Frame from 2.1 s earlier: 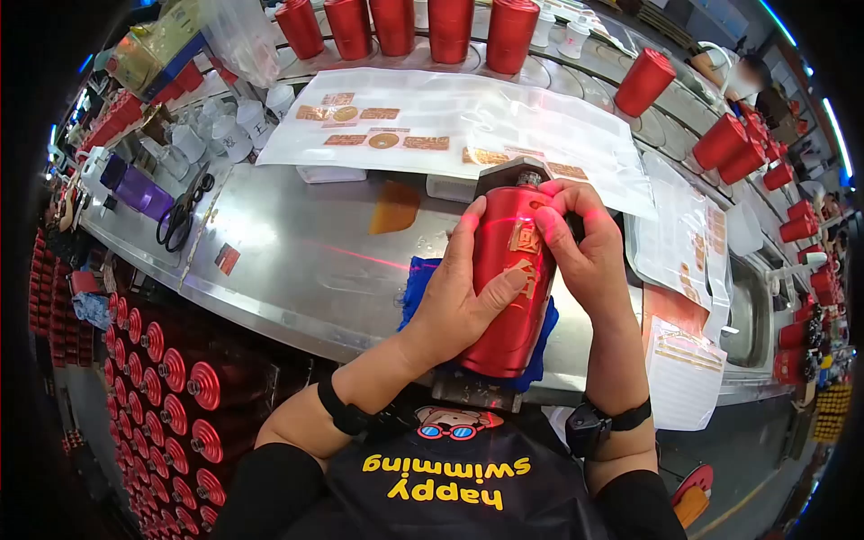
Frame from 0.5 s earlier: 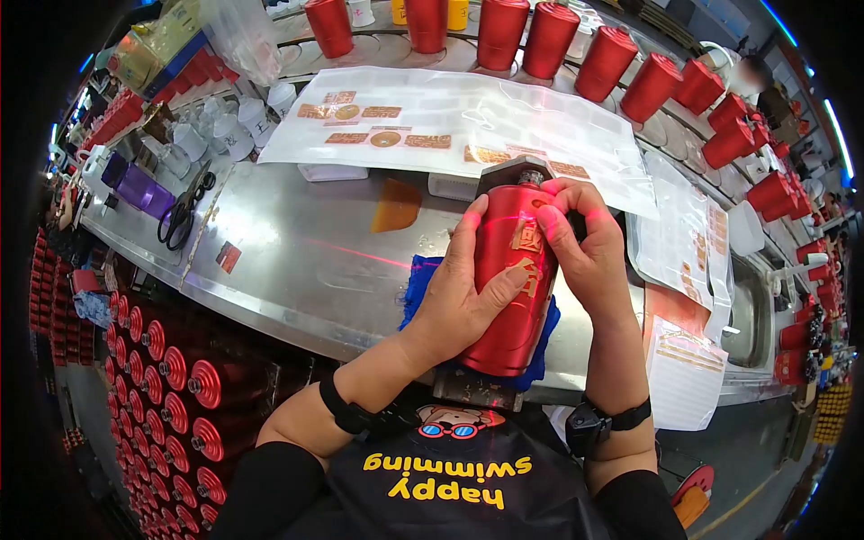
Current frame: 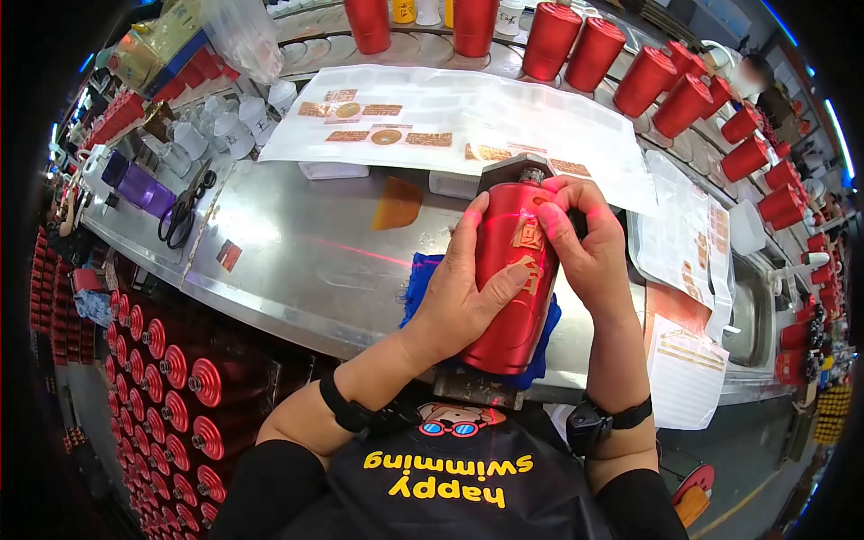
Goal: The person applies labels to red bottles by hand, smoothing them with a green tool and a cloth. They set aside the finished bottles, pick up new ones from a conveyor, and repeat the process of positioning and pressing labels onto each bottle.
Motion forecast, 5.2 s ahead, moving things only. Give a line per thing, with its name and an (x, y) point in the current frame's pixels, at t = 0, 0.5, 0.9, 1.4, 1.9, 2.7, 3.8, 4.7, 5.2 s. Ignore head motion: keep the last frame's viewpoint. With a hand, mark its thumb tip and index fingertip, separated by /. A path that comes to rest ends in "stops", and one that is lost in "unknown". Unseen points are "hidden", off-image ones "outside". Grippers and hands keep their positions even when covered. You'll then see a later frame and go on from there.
gold Chinese character decal: hidden (526, 246) (523, 242) (523, 241) (524, 242) (526, 244) (527, 249) (530, 256) (546, 258)

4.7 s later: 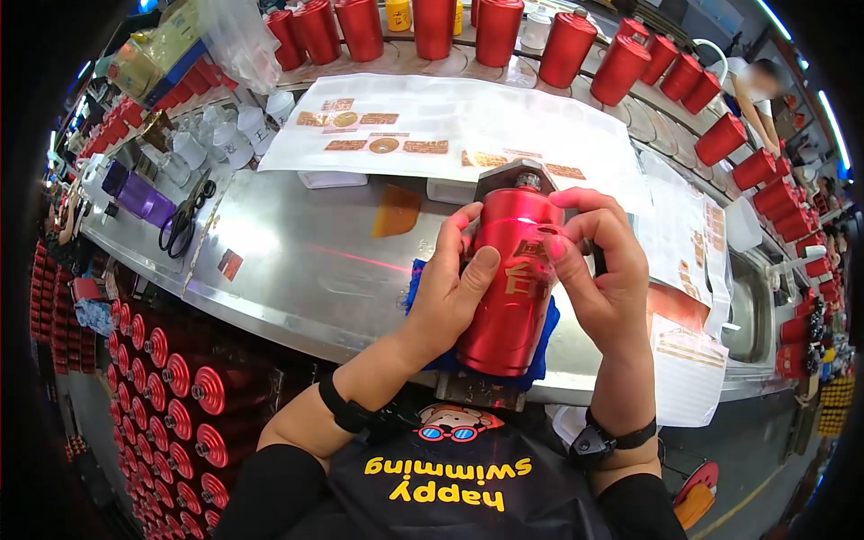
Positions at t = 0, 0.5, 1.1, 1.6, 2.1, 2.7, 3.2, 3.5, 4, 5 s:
gold Chinese character decal: (527, 262) (542, 263) (601, 241) (637, 195) (656, 166) (568, 154) (563, 248) (530, 257) stops
left hand: (497, 252)/(484, 209) (519, 266)/(521, 248) (504, 261)/(497, 228) (493, 264)/(475, 216) (495, 270)/(475, 221) (496, 274)/(475, 226) (487, 256)/(476, 215) (525, 280)/(485, 212) stops
right hand: (547, 241)/(565, 247) (559, 257)/(574, 236) (625, 221)/(629, 220) (648, 206)/(649, 204) (661, 164)/(668, 164) (566, 140)/(573, 138) (578, 208)/(592, 208) (539, 229)/(549, 221) stops

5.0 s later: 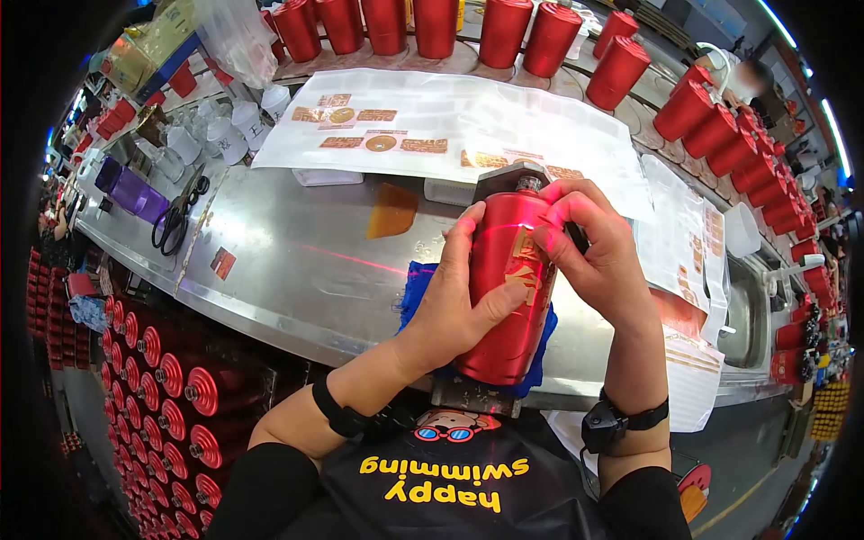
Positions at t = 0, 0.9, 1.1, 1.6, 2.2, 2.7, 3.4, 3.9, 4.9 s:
green scraper: hidden hidden hidden hidden hidden (591, 260) (605, 252) (570, 166) (577, 320)
left hand: (525, 288)/(484, 211) (518, 274)/(488, 211) (520, 277)/(486, 211) (520, 276)/(485, 212) (516, 225)/(498, 189) (523, 310)/(548, 258) (549, 284)/(569, 225) (488, 371)/(477, 279) (497, 401)/(524, 286)
right hand: (539, 236)/(550, 224) (538, 235)/(552, 225) (539, 231)/(553, 222) (538, 275)/(570, 215) (547, 253)/(560, 212) (561, 257)/(580, 214) (600, 223)/(603, 213) (542, 195)/(546, 183) (564, 322)/(580, 304)

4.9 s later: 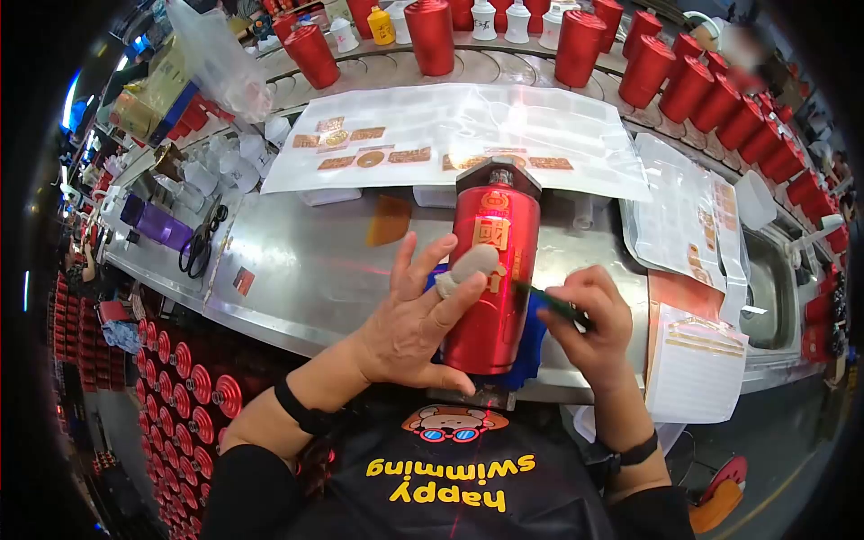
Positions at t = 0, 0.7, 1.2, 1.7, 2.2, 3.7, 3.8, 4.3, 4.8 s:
gold medallion strip decal: (508, 161) (508, 161) (508, 161) (506, 151) (580, 125) (488, 284) (476, 334) (475, 323) (463, 328)
green scraper: (553, 304) (589, 328) hidden hidden hidden hidden hidden hidden hidden
left hand: (477, 388)/(484, 272) (507, 301)/(531, 251) (476, 305)/(497, 241) (447, 292)/(466, 226) (430, 266)/(438, 214) (426, 234)/(450, 216) (406, 289)/(432, 280) (419, 308)/(432, 298) (402, 324)/(422, 304)
right hand: (542, 307)/(554, 287) (588, 320)/(595, 311) (611, 189)/(588, 174) (560, 141)/(544, 135) (609, 122)/(610, 120) (545, 318)/(551, 310) (535, 355)/(546, 349) (517, 329)/(540, 327) (513, 330)/(536, 329)

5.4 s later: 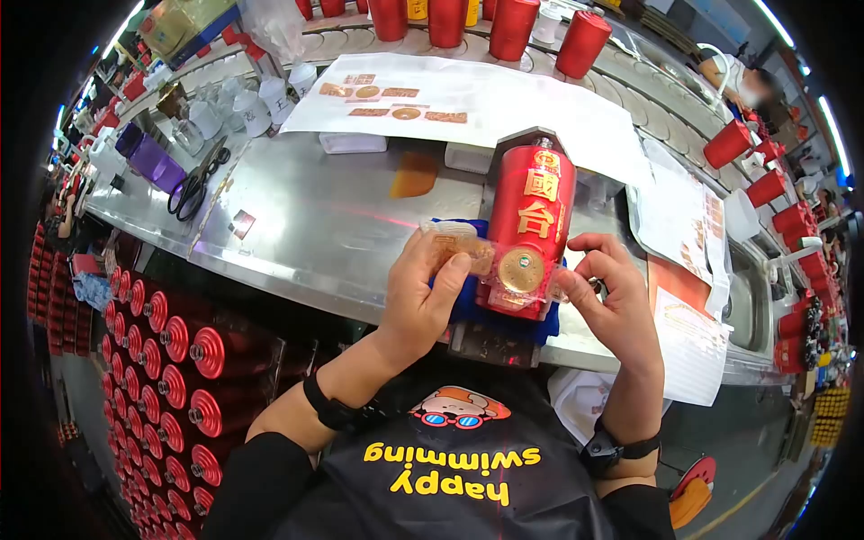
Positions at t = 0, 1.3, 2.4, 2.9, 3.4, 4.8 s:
left hand: (462, 256)/(472, 247) (470, 254)/(463, 231) (527, 257)/(491, 201) (512, 265)/(488, 209) (487, 301)/(485, 260) (480, 310)/(482, 280)
right hand: (558, 278)/(576, 285) (558, 271)/(566, 277) (561, 264)/(565, 277) (567, 265)/(571, 265) (561, 306)/(563, 281) (553, 328)/(545, 301)

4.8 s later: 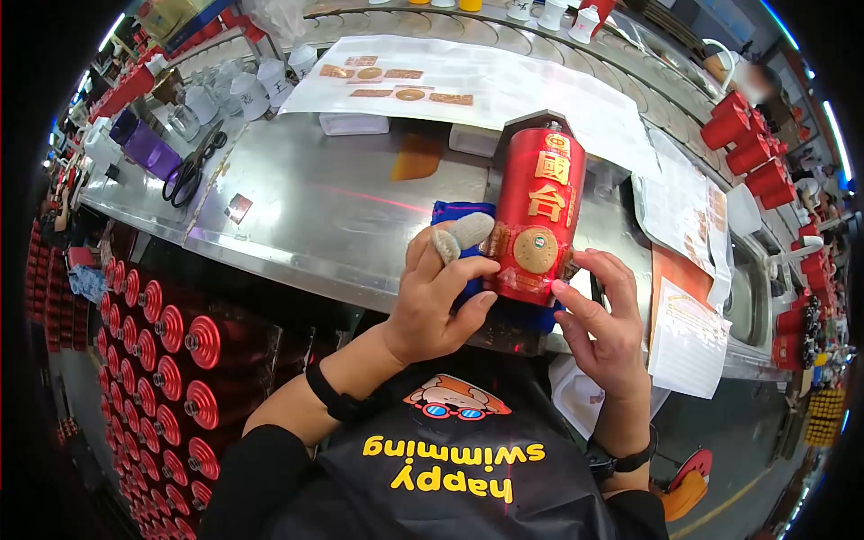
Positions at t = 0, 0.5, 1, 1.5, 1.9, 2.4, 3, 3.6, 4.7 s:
left hand: (489, 295)/(492, 264) (504, 287)/(500, 271) (509, 285)/(515, 266) (483, 280)/(495, 272) (499, 279)/(489, 239) (508, 264)/(489, 210) (509, 272)/(490, 207) (526, 310)/(502, 207) (530, 325)/(550, 303)
right hand: (563, 315)/(556, 286) (562, 316)/(557, 285) (561, 317)/(558, 286) (560, 316)/(558, 286) (561, 313)/(558, 284) (560, 308)/(564, 269) (565, 297)/(580, 250) (588, 279)/(587, 275) (587, 278)/(590, 277)

